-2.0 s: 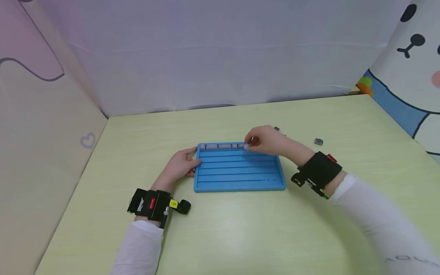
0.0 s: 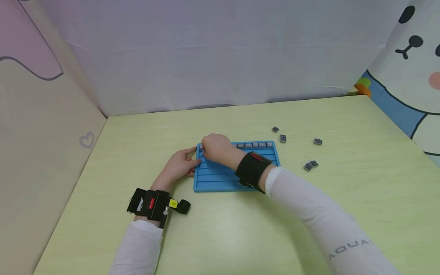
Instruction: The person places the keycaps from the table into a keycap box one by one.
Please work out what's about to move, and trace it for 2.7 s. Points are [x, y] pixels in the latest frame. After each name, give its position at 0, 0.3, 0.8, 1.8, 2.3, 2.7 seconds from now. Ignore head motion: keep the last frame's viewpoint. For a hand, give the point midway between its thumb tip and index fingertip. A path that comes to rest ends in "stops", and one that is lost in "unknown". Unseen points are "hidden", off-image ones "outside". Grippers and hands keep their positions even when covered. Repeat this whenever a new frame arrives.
right hand: [204, 152] [203, 152] [201, 152] [198, 149] [206, 148] [239, 140]

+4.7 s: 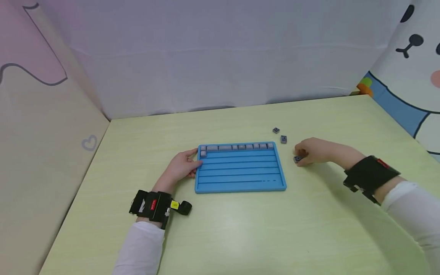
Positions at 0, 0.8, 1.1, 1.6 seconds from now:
right hand: [297, 162] [283, 150] [277, 150] [274, 150]

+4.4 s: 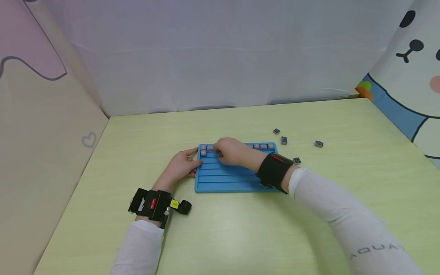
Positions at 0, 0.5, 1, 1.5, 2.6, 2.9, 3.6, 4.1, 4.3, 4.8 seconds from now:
right hand: [217, 156] [217, 154] [216, 155] [216, 154] [208, 154] [207, 154] [207, 154] [212, 152] [209, 154] [209, 153]

